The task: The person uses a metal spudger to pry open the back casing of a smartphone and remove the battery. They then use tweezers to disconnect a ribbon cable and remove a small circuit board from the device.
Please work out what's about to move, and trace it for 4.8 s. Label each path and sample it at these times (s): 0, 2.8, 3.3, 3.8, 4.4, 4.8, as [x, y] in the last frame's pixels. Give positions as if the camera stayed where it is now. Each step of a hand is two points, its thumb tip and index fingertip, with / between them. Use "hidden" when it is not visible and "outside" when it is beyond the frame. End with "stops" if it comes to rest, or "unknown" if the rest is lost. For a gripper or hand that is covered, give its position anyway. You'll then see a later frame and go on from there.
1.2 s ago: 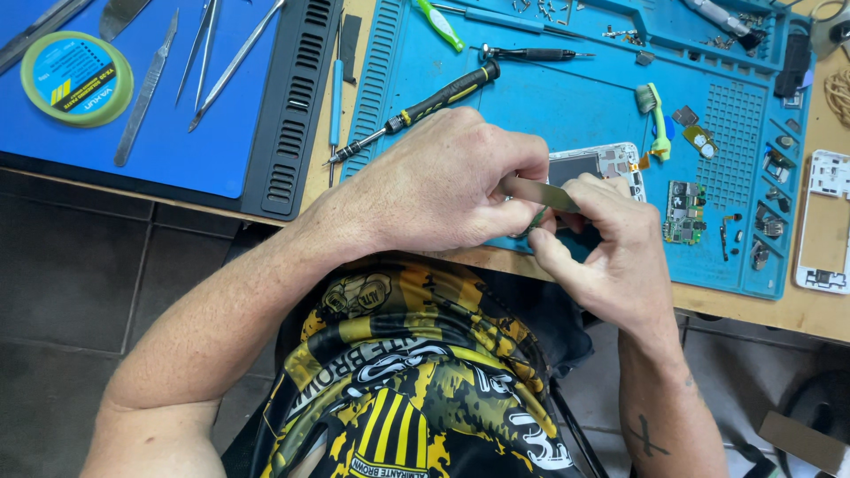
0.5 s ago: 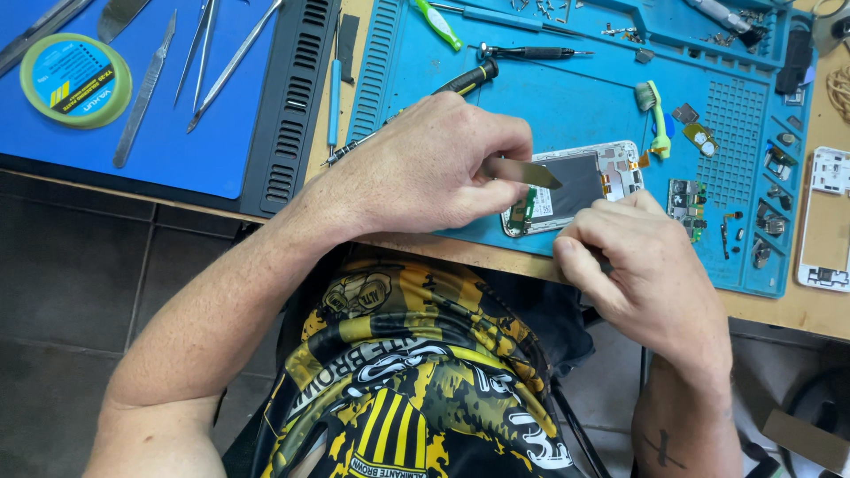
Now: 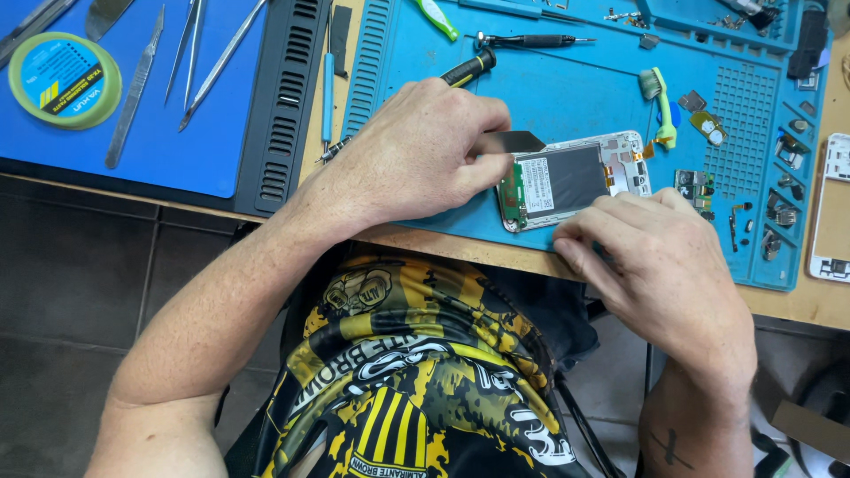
white smartphone chassis: [574, 179] [574, 179] [574, 179] [574, 179] [566, 187] [553, 186]
small green circuit board: [510, 197] [510, 197] [510, 197] [513, 216] [517, 240] [488, 224]
flat metal pry blade: [511, 142] [463, 210] [492, 198] [436, 230] stops
black tweezers: hidden [464, 159] [470, 143] [439, 161] stops
left hand: [486, 160]/[464, 169] [416, 197]/[422, 213] [448, 219]/[416, 194] [504, 208]/[493, 215] [468, 251]/[479, 233] [342, 105]/[337, 113]

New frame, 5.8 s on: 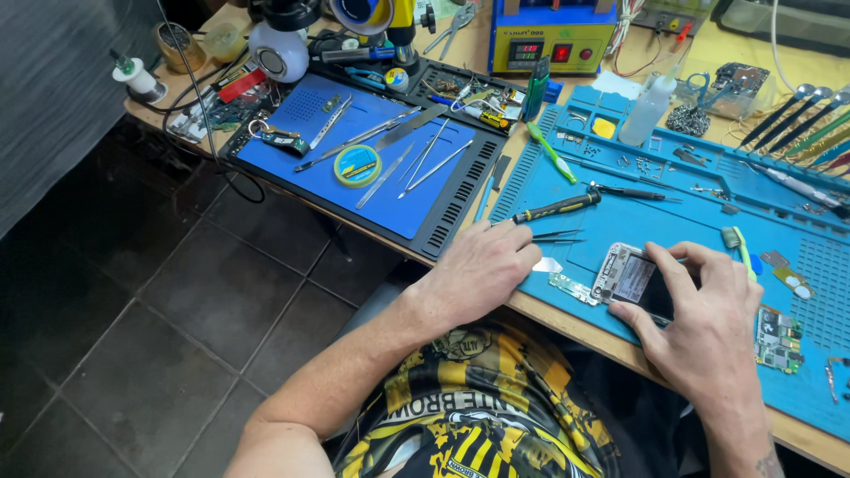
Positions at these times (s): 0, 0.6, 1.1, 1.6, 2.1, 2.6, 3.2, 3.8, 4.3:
white smartphone chassis: [647, 285] [652, 284] [655, 283] [658, 307] [656, 363] [607, 370] [604, 371] [598, 373] [639, 354]
small green circuit board: [572, 288] [572, 288] [572, 288] [594, 280] [640, 248] [634, 255] [623, 276] [602, 288] [631, 277]
long metal spudger: [434, 169] [434, 169] [466, 164] [478, 154] [547, 224] [541, 283] [531, 292] [524, 287] [549, 294]
left hand: [518, 265]/[516, 280] [429, 175]/[429, 181] [428, 191]/[427, 194] [444, 179]/[440, 182] [550, 253]/[541, 250] [557, 305]/[562, 300] [559, 306]/[574, 311] [549, 306]/[567, 311] [597, 307]/[609, 316]
right hand: [614, 316]/[649, 256] [617, 311]/[659, 255] [619, 315]/[674, 250] [651, 317]/[693, 310] [664, 341]/[680, 319] [628, 342]/[646, 325] [612, 361]/[627, 337] [600, 369]/[614, 351] [633, 358]/[645, 336]

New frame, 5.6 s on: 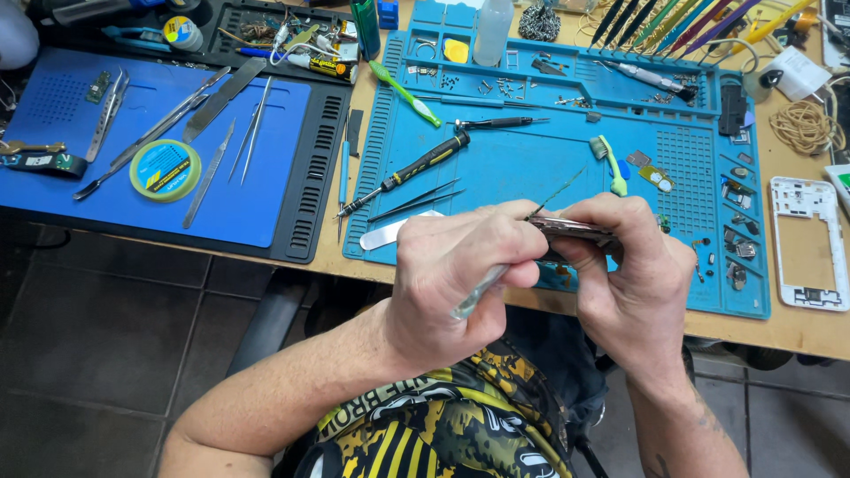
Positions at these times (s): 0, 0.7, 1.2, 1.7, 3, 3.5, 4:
white smartphone chassis: [571, 236] [560, 247] [555, 249] [553, 250] [553, 272] stops
small green circuit board: [559, 190] [547, 197] [544, 198] [544, 195] [551, 186] [567, 203] [528, 227]
long metal spudger: [486, 284] [461, 184] [457, 171] [461, 165] [444, 206] [437, 241] [451, 188]
left hand: [529, 265]/[537, 261] [499, 211]/[516, 227] [496, 202]/[508, 224] [494, 200]/[509, 221] [490, 234]/[516, 235] [478, 262]/[520, 250] [481, 215]/[505, 251]
right hand: [566, 236]/[573, 226] [558, 244]/[559, 236] [566, 251]/[555, 239] [575, 261]/[553, 244] [557, 267]/[575, 240] [563, 274]/[580, 252] [552, 279]/[561, 267]

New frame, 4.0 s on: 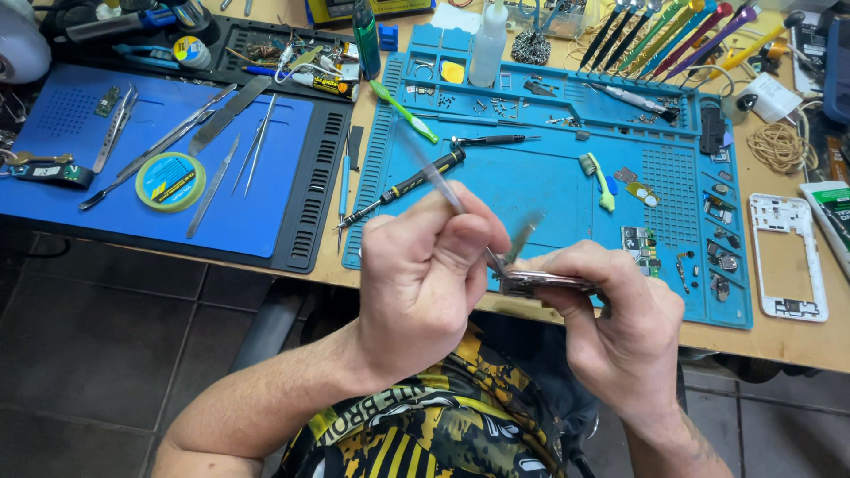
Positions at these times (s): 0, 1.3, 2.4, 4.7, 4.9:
white smartphone chassis: [547, 283] [557, 281] [550, 277] [620, 263] [615, 267]
small green circuit board: [522, 238] [535, 230] [531, 217] [484, 247] [484, 247]
long metal spudger: [452, 199] [431, 228] [436, 181] hidden hidden
left hand: [479, 224]/[501, 259] [473, 257]/[507, 262] [463, 214]/[495, 242] unknown
right hand: [545, 287]/[554, 275] [554, 286]/[567, 273] [549, 279]/[560, 263] [623, 244]/[671, 204] [609, 243]/[654, 199]

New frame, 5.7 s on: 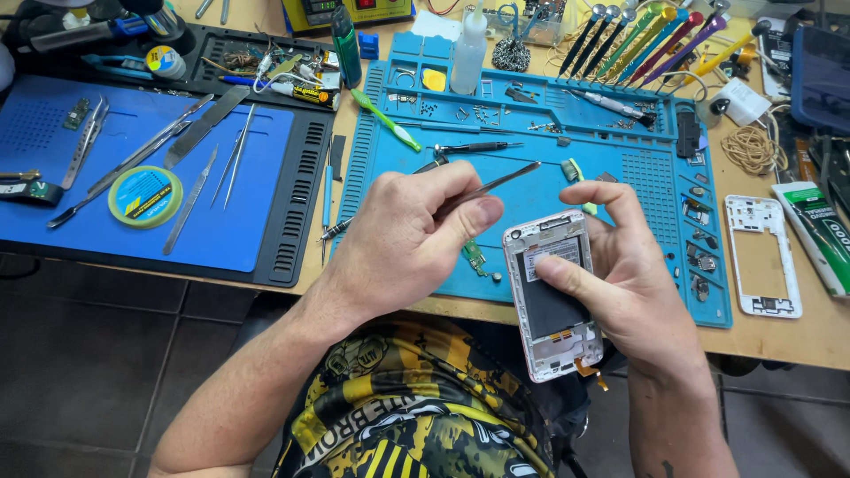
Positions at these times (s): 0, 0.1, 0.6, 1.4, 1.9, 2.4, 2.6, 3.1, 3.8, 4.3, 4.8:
white smartphone chassis: [554, 296] [553, 297] [578, 294] [560, 202] [572, 223] [596, 201] [583, 188] [534, 218] [526, 217] stops
small green circuit board: [473, 256] [473, 256] [473, 256] [469, 256] [466, 256] [481, 243] [490, 243] stops
long metal spudger: [489, 186] [483, 184] [520, 201] [515, 191] stops
left hand: [498, 209]/[456, 238] [490, 206]/[446, 235] [499, 211]/[510, 199] [518, 265]/[501, 273] [455, 256]/[471, 237] [468, 250]/[469, 238] [462, 187]/[459, 202] [460, 184]/[451, 196] [378, 363]/[367, 361] unknown
right hand: [543, 267]/[567, 209] [537, 271]/[558, 209] [565, 262]/[587, 209] [601, 206]/[609, 178] [559, 263]/[586, 217] [611, 231]/[611, 185] [601, 217]/[601, 178] [570, 231]/[538, 203] [620, 313]/[605, 283] unknown

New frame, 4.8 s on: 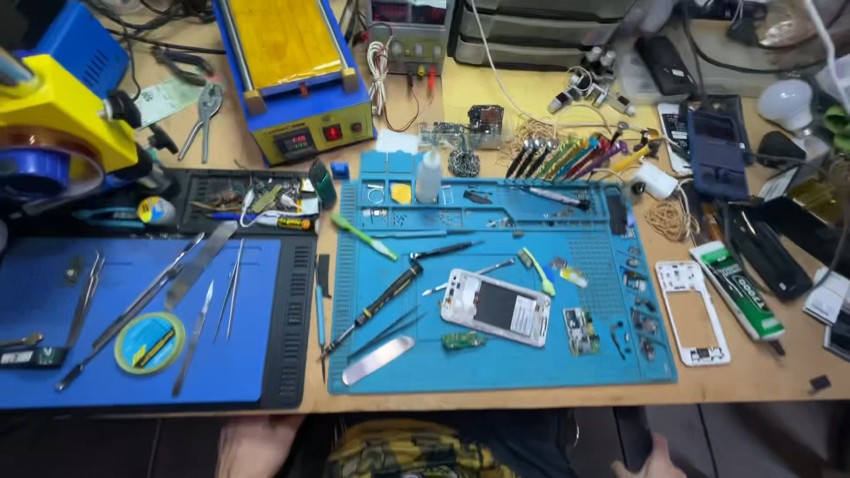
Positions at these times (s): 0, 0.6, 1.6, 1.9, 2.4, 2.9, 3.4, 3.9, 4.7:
white smartphone chassis: [495, 307] [495, 307] [505, 286] [505, 284] [508, 287] [516, 287] [496, 284] [492, 268] [489, 268]
short pale green toothbrush: [537, 271] [537, 271] [541, 227] [581, 203] stops
blue plastic pick: [552, 245] [552, 245] [552, 245] [552, 245] [558, 244] [571, 234] stops
left hand: [306, 402]/[275, 363] [303, 404]/[267, 411] [486, 316]/[489, 267] [487, 318]/[491, 266] [499, 314]/[499, 272] [496, 301]/[485, 272] [486, 230]/[479, 240] [473, 228]/[462, 234] [459, 303]/[444, 327]

